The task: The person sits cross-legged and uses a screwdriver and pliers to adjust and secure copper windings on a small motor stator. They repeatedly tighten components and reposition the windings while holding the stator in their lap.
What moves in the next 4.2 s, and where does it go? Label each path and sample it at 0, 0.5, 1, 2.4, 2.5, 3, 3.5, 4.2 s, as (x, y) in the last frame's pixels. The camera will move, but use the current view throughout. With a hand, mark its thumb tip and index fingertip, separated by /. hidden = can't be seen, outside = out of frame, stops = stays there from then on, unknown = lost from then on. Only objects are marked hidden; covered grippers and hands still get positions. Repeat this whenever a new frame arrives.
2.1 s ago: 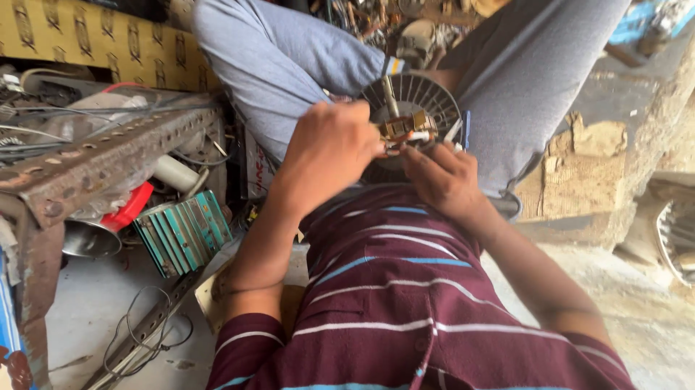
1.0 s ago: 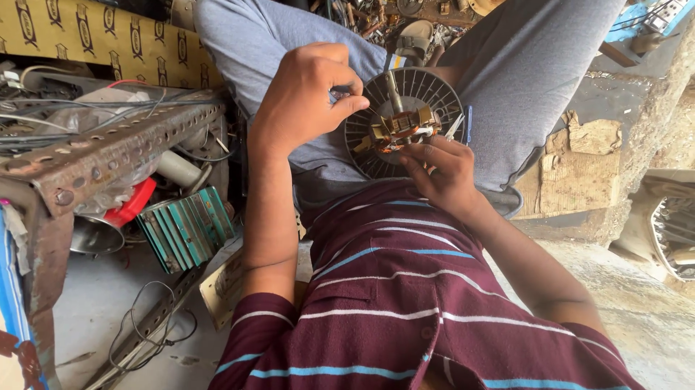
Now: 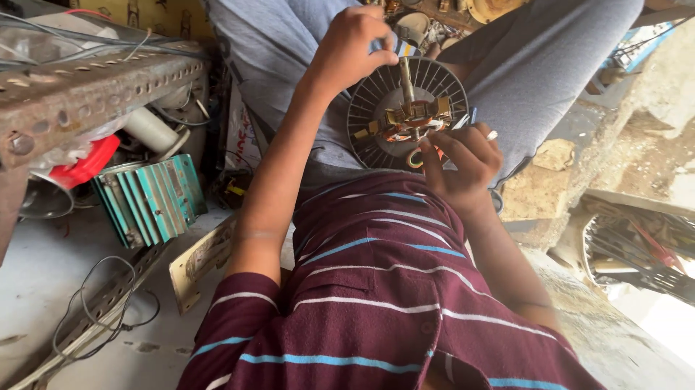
small motor stator with shaft: (414, 119) (411, 120) (408, 126) (419, 113) (423, 115) (428, 111) (427, 109) (435, 112)
left hand: (401, 61)/(388, 50) (393, 51)/(380, 44) (392, 56)/(378, 49) (253, 112)/(253, 102) (252, 108)/(253, 99) (259, 107)/(255, 94) (266, 107)/(261, 94) (320, 27)/(325, 32)
right hand: (421, 141)/(426, 130) (398, 143)/(400, 119) (392, 146)/(403, 122) (393, 139)/(415, 102) (395, 137)/(418, 101) (401, 133)/(423, 95) (404, 131)/(425, 95) (415, 132)/(436, 95)

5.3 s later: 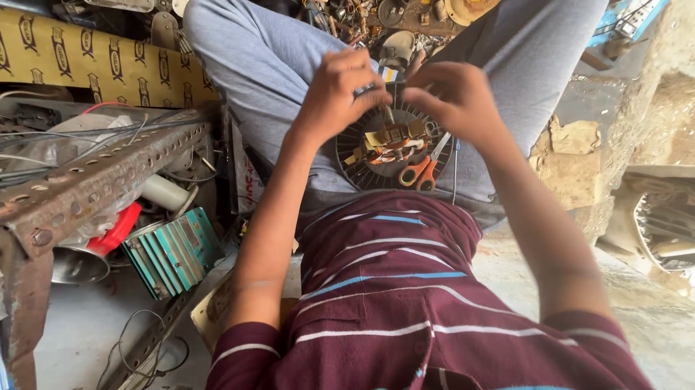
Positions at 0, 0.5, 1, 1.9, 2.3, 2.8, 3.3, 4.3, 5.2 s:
small motor stator with shaft: (396, 139) (406, 134) (400, 137) (398, 142) (400, 140) (413, 149) (397, 140) (404, 134) (408, 128)
thin copper wire: hidden (386, 105) (387, 109) (389, 116) hidden hidden hidden hidden (342, 93)
left hand: (394, 100)/(377, 88) (418, 172)/(412, 169) (377, 121)/(367, 123) (407, 201)/(402, 195) (383, 119)/(368, 114) (415, 122)/(407, 125) (376, 120)/(365, 114) (384, 149)/(369, 147) (395, 179)/(387, 175)
right hand: (407, 99)/(410, 88) (414, 116)/(409, 110) (397, 178)/(398, 151) (416, 114)/(409, 108) (399, 184)/(399, 153) (404, 111)/(395, 103) (396, 181)/(396, 154) (405, 173)/(403, 151) (410, 170)/(406, 150)

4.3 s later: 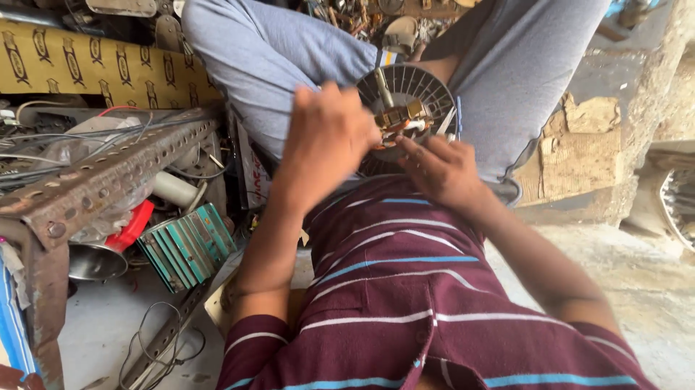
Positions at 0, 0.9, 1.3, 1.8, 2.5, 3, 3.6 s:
thin copper wire: hidden (330, 84) (341, 92) (354, 102) hidden hidden hidden
left hand: (379, 138)/(363, 137) (392, 169)/(384, 166) (386, 61)/(377, 53) (399, 170)/(398, 171) (369, 99)/(367, 86) (395, 97)/(383, 89) (398, 123)/(388, 118)
right hand: (404, 160)/(399, 138) (410, 157)/(402, 137) (400, 144)/(413, 139) (409, 96)/(403, 93) (394, 176)/(390, 141) (415, 145)/(425, 125) (395, 172)/(399, 152)

